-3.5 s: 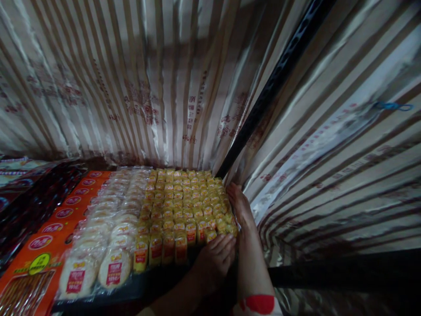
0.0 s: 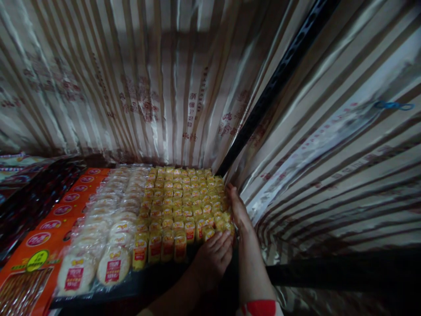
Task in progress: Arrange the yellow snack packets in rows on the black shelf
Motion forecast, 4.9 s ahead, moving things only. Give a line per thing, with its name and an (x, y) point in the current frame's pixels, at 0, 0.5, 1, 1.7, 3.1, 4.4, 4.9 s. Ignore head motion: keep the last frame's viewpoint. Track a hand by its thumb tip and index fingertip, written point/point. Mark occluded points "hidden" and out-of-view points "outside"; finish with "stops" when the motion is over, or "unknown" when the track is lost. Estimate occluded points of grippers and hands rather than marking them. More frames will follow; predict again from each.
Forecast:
yellow snack packet with red label: hidden hidden hidden (229, 227) (233, 229) (227, 238) (225, 239)
left hand: (229, 261)/(233, 247) (229, 260)/(233, 245) (230, 260)/(233, 246) (229, 259)/(233, 248) (224, 273)/(229, 256) (210, 271)/(214, 254) (205, 264)/(210, 252)

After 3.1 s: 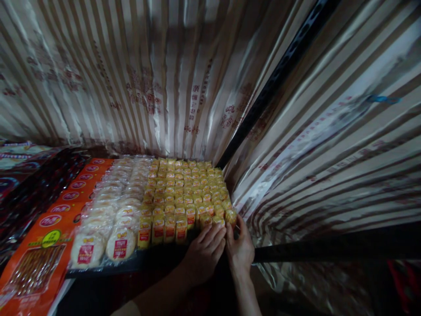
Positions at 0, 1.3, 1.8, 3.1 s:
yellow snack packet with red label: (231, 216) (226, 223) (224, 223) (226, 226)
left hand: (221, 252)/(226, 238) (209, 251)/(213, 237) (204, 245)/(209, 235) (210, 252)/(217, 233)
right hand: (229, 223)/(237, 215) (220, 231)/(230, 224) (218, 233)/(222, 226) (222, 234)/(227, 227)

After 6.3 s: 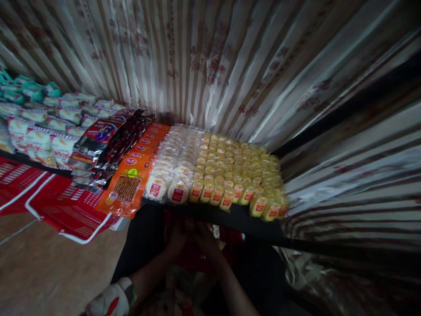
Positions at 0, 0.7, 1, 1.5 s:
yellow snack packet with red label: hidden (229, 221) (251, 211) (242, 203)
left hand: (192, 224)/(189, 219) (228, 228)/(228, 215) (237, 231)/(244, 216) (231, 229)/(241, 216)
right hand: (193, 232)/(191, 227) (231, 234)/(232, 225) (252, 217)/(255, 215) (246, 210)/(246, 206)

